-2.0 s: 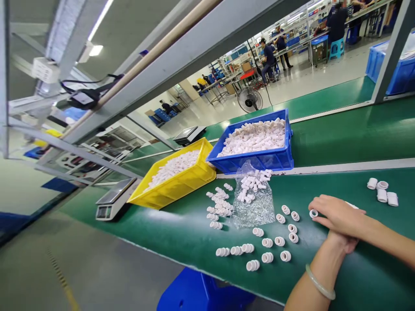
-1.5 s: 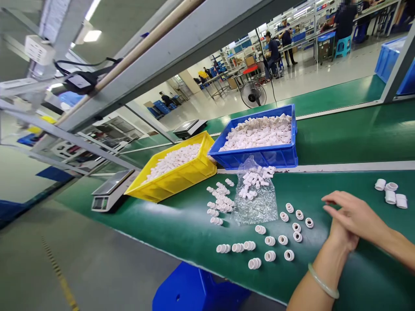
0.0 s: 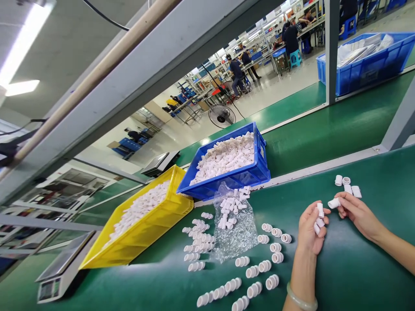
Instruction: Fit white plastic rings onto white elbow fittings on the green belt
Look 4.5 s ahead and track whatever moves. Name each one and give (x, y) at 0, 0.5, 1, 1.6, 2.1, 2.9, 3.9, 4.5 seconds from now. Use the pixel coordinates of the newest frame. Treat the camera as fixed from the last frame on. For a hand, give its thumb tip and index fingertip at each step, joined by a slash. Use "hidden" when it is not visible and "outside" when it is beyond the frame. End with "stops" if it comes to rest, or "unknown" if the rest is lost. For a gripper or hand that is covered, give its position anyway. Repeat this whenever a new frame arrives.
white plastic fitting: (334, 203) (333, 205) (333, 205) (329, 211) (334, 216) (318, 199) (344, 183) hidden
handful of small white inserts: (319, 222) (325, 225) (320, 223) (318, 223) (319, 227) (343, 238) (326, 225) (325, 221)
left hand: (319, 207)/(320, 205) (319, 207)/(323, 214) (314, 205)/(320, 212) (309, 203)/(316, 211) (316, 205)/(320, 216) (348, 223)/(351, 225) (327, 212)/(326, 209) (328, 212)/(323, 207)
right hand: (338, 199)/(334, 200) (337, 200)/(333, 200) (337, 203)/(332, 201) (331, 216)/(324, 208) (329, 221)/(323, 217) (311, 207)/(310, 201) (334, 186)/(332, 181) (349, 181)/(347, 176)

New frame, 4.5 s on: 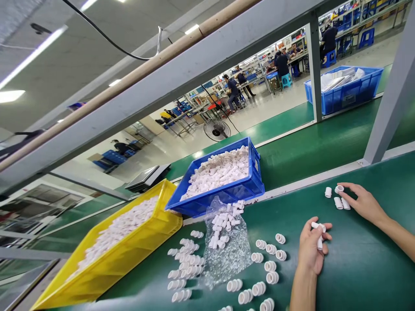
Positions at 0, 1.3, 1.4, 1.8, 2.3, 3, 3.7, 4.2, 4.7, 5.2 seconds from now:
white plastic fitting: (339, 189) (327, 228) (326, 227) (292, 226) (291, 237) stops
white plastic fitting: (328, 192) (328, 192) (328, 192) (328, 192) (328, 192) (334, 191) (330, 223) (328, 227) (320, 226) (326, 234)
white plastic fitting: (346, 204) (346, 204) (346, 204) (346, 204) (346, 204) (346, 204) (346, 204) (361, 229) (384, 265) (370, 252)
handful of small white inserts: (320, 235) (320, 241) (319, 241) (336, 252) (331, 244) (326, 234) (314, 226) hidden hidden hidden
left hand: (322, 225)/(317, 220) (310, 220)/(319, 219) (309, 220)/(320, 220) (344, 246)/(336, 234) (332, 231)/(332, 226) (331, 232)/(329, 226) (318, 224)/(314, 223) (336, 237)/(311, 212) (325, 225)/(325, 231) (333, 240)/(328, 233)
right hand: (340, 193)/(337, 188) (326, 228)/(321, 228) (326, 226)/(321, 224) (295, 226)/(288, 224) (298, 232)/(289, 222) (333, 190)/(329, 190) (332, 224)/(326, 218) unknown

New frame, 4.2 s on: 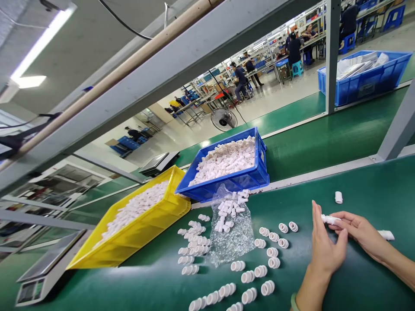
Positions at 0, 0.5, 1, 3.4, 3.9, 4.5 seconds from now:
white plastic fitting: (332, 220) (324, 219) (331, 227) (297, 252) stops
white plastic fitting: (364, 224) (387, 261) (373, 247) (343, 201) (350, 208) (342, 207)
white plastic fitting: (338, 197) (338, 197) (338, 197) (335, 196) (335, 202) (330, 209)
handful of small white inserts: hidden hidden hidden (242, 223) (338, 226) (330, 229)
left hand: (340, 231)/(315, 204) (329, 218)/(328, 224) (337, 233)/(332, 226) (243, 207)/(254, 213) (334, 210)/(333, 220) (321, 209)/(326, 217)

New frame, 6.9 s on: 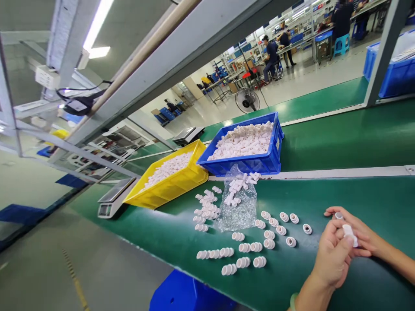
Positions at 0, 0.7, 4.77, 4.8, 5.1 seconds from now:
white plastic fitting: (338, 217) (366, 224) hidden hidden hidden
handful of white plastic fittings: hidden hidden (253, 125) (253, 125) (287, 135)
left hand: (354, 237)/(353, 231) (355, 229)/(349, 236) unknown
right hand: (333, 226)/(324, 216) (368, 217)/(360, 220) unknown

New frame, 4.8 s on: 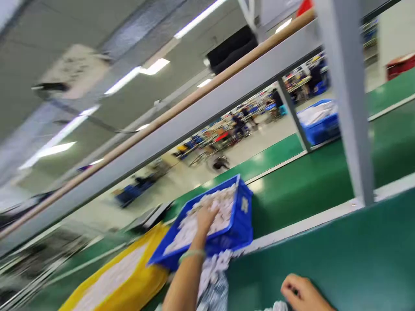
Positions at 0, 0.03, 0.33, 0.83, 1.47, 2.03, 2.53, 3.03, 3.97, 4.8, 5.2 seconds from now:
handful of white plastic fittings: (210, 205) (210, 205) (244, 206) (297, 246) (294, 248) (287, 253) stops

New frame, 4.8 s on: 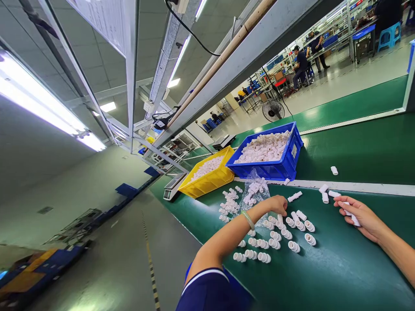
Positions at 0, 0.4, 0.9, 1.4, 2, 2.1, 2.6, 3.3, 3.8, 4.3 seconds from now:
left hand: (285, 218)/(285, 212) (285, 226)/(285, 214) (286, 225)/(286, 216) (308, 204)/(304, 196) (301, 198)/(300, 193) (301, 193)/(299, 186) (306, 195)/(306, 183) (344, 265)/(341, 237) (306, 203)/(301, 202) (339, 237)/(343, 246)

